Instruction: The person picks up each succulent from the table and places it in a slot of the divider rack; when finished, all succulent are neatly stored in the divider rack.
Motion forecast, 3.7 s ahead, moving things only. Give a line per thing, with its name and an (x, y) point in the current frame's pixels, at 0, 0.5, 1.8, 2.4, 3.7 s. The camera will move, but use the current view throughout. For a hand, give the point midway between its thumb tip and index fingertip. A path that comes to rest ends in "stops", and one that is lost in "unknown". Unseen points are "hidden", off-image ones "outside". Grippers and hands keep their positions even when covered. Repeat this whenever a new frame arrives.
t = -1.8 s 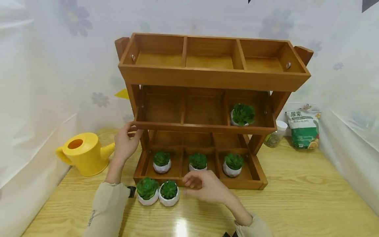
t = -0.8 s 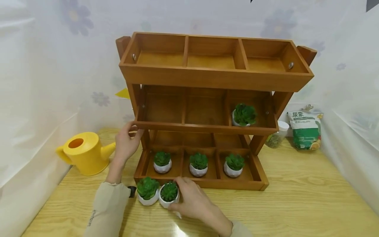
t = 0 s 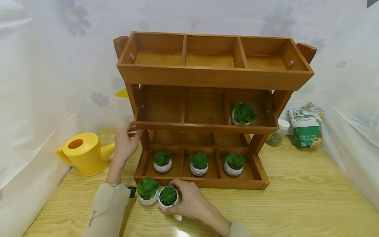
small succulent in white pot: (168, 198) (171, 201) (196, 119) (196, 105) (196, 105)
right hand: (168, 200) (170, 202) (199, 118) (199, 99) (199, 106)

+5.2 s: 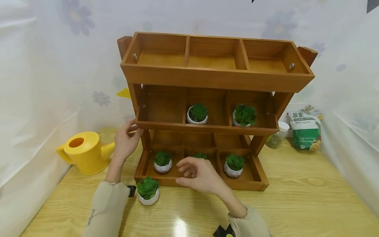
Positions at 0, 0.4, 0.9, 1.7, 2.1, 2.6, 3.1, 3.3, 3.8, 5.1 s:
leafy succulent in white pot: (148, 191) (148, 191) (148, 190) (149, 192) (149, 195) (149, 197) (156, 186) (158, 178) (164, 142) (157, 105)
right hand: (178, 175) (163, 188) (152, 193) (151, 195) (149, 198) (149, 200) (156, 186) (158, 179) (166, 140) (158, 106)

